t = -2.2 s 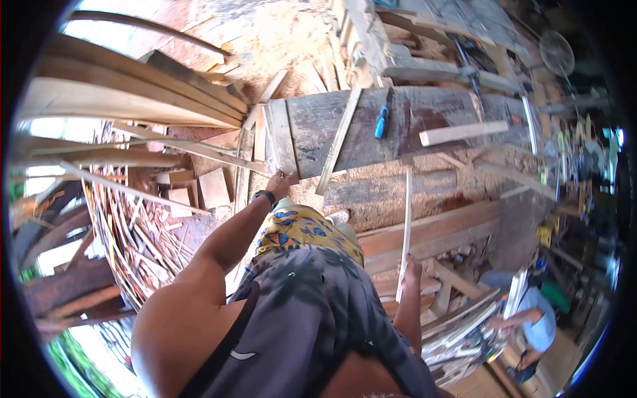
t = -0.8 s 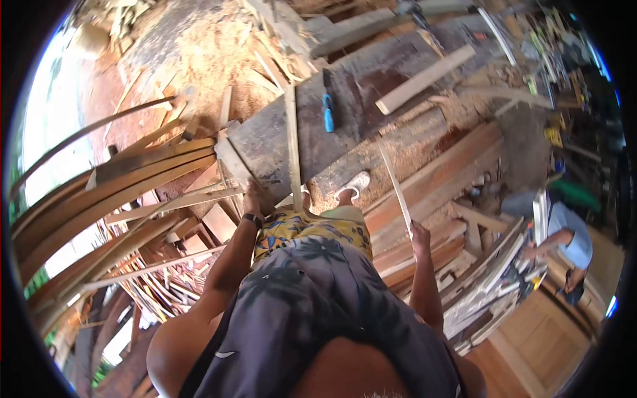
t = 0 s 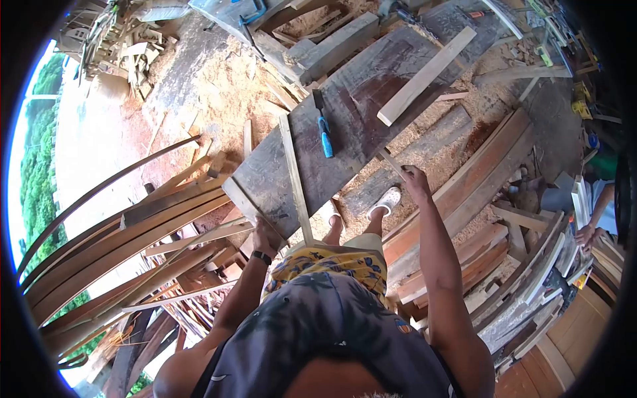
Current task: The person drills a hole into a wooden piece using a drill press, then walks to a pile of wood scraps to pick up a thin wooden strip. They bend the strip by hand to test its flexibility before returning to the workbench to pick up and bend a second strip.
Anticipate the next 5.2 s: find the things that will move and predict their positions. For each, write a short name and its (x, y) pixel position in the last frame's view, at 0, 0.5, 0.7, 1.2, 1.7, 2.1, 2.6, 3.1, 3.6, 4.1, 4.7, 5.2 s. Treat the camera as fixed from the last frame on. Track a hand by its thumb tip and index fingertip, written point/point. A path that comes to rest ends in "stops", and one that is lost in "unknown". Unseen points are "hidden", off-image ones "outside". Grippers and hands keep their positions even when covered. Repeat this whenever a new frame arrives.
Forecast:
narrow pale wooden stick: (395, 165) (395, 162) (398, 167) (395, 166) (392, 164) (395, 169) (398, 178) stops
drill spindle with chuck and bit: (400, 10) (400, 10) (400, 10) (400, 10) (400, 10) (400, 10) (400, 10) (400, 10) (400, 10) (400, 10) (400, 10) (404, 24)
left hand: (257, 213)/(271, 212) (257, 214)/(271, 212) (257, 215)/(270, 213) (258, 215)/(271, 213) (259, 213)/(270, 212) (258, 219)/(261, 228) (385, 142)/(366, 136) (433, 90)/(416, 69) (418, 70)/(407, 59) (421, 73)/(411, 60) (447, 45)/(434, 51) (432, 36)/(440, 46)
right hand: (400, 169)/(400, 169) (394, 164)/(402, 154) (403, 179)/(407, 168) (398, 173)/(399, 170) (397, 176)/(399, 168) (408, 185)/(411, 176) (507, 180)/(509, 171) (501, 117)/(499, 106) (463, 40)/(450, 26) (461, 36)/(450, 30) (449, 18)/(435, 10) outside

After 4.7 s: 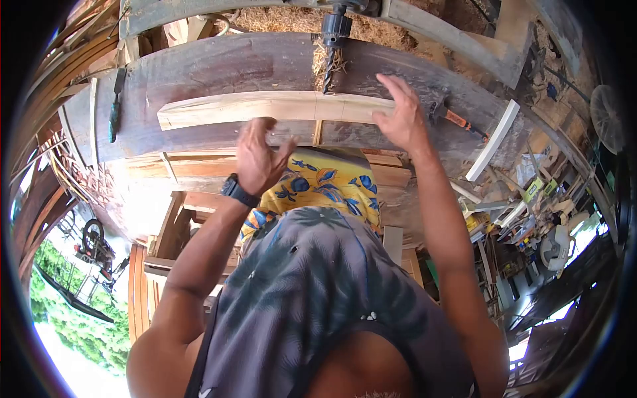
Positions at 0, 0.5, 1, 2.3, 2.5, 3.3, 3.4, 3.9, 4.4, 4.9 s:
drill spindle with chuck and bit: (336, 26) (336, 29) (340, 31) (339, 30) (345, 34) (341, 32) (343, 33) (340, 32) (347, 35) (342, 31)
left hand: (295, 134)/(276, 117) (314, 93)/(324, 102) (319, 100)/(320, 106) (316, 98)/(334, 113) stops
right hand: (377, 103)/(381, 74) outside outside outside outside outside outside outside outside outside

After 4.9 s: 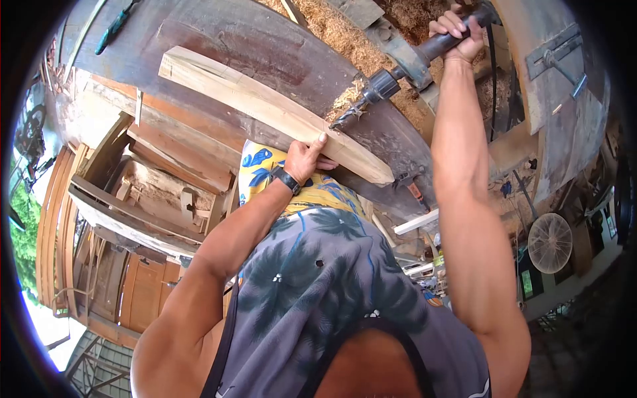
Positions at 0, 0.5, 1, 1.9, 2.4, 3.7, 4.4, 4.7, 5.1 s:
thick pale wooden block: (278, 110) (276, 112) (276, 111) (290, 110) (277, 113) (258, 130) (259, 126) (263, 132) (270, 133)
left hand: (324, 130)/(329, 146) (323, 129)/(328, 146) (324, 131)/(328, 142) (321, 144)/(313, 151) (200, 93)/(214, 69) (195, 110)/(200, 93) (196, 114)/(197, 97) (191, 148)/(187, 129) unknown
right hand: (473, 18)/(459, 7) (475, 23)/outside (465, 18)/(448, 5) (390, 163)/(404, 163) (374, 166)/(367, 170) (283, 178)/(309, 167) (271, 181)/(290, 165) stops

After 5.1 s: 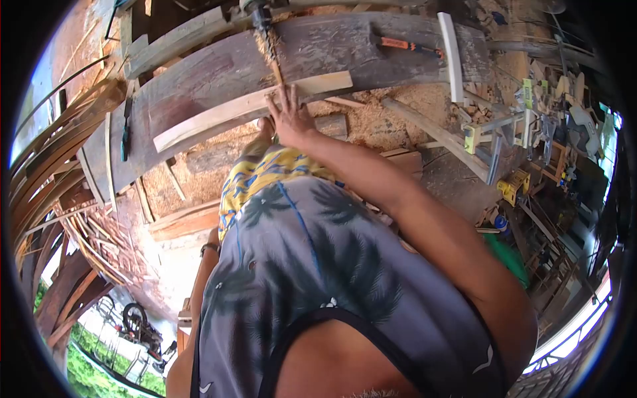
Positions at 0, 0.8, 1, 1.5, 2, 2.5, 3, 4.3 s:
thick pale wooden block: (251, 103) (251, 105) (248, 105) (226, 112) (226, 112) (226, 112) (226, 112) hidden
right hand: (275, 120)/(270, 93) (283, 127)/(271, 95) (277, 123)/(273, 94) (281, 186)/(291, 176) (270, 168)/(276, 162) (250, 186)/(253, 180) (158, 268)/(158, 259) (93, 232)/(95, 226)

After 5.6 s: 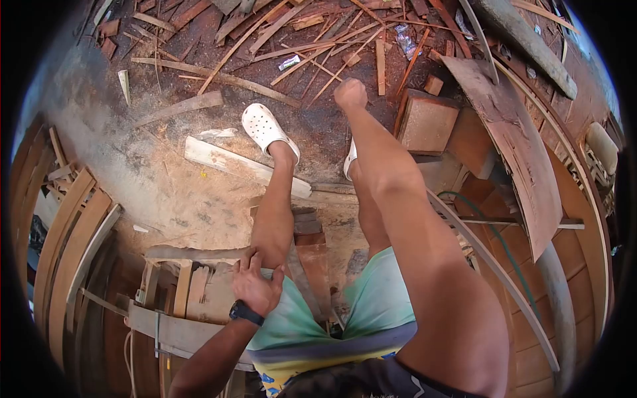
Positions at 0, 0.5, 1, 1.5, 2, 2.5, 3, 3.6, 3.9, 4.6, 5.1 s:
short thin wood splinter: (315, 63) (318, 66) (303, 84) hidden hidden hidden hidden hidden hidden hidden hidden
left hand: (278, 267)/(261, 251) (278, 266)/(263, 250) (285, 265)/(271, 252) (279, 274)/(262, 251) (200, 260)/(187, 246) unknown
right hand: (343, 83)/(345, 84) (336, 78)/(340, 76) (310, 88)/(313, 83) (386, 182)/(384, 182) (441, 285)/(435, 285) (616, 208)/(611, 200) (599, 189)/(596, 186) unknown

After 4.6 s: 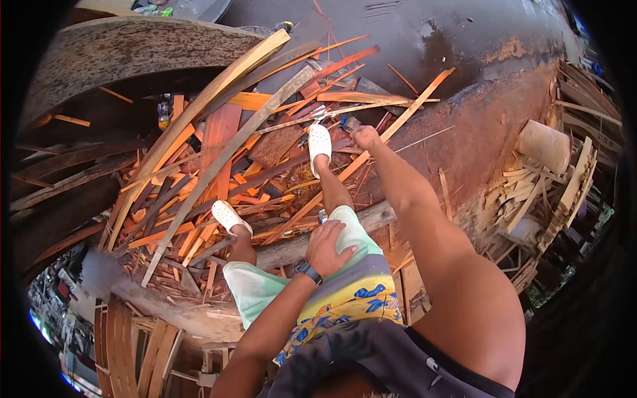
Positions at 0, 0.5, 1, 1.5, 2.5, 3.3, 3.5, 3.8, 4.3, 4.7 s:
long thin orange wooden strip: (304, 57) (304, 57) (304, 57) (305, 60) (365, 43) hidden hidden hidden hidden (200, 396)
left hand: (352, 245)/(342, 224) (379, 191)/(380, 186) (379, 175)/(379, 169) (378, 182)/(379, 176) (370, 187)/(372, 184) (179, 317)/(178, 307) (178, 338)/(175, 328) unknown
right hand: (353, 130)/(352, 134) (329, 79)/(326, 79) (322, 47)/(318, 48) (319, 52)/(316, 53) (352, 35)/(351, 33) unknown

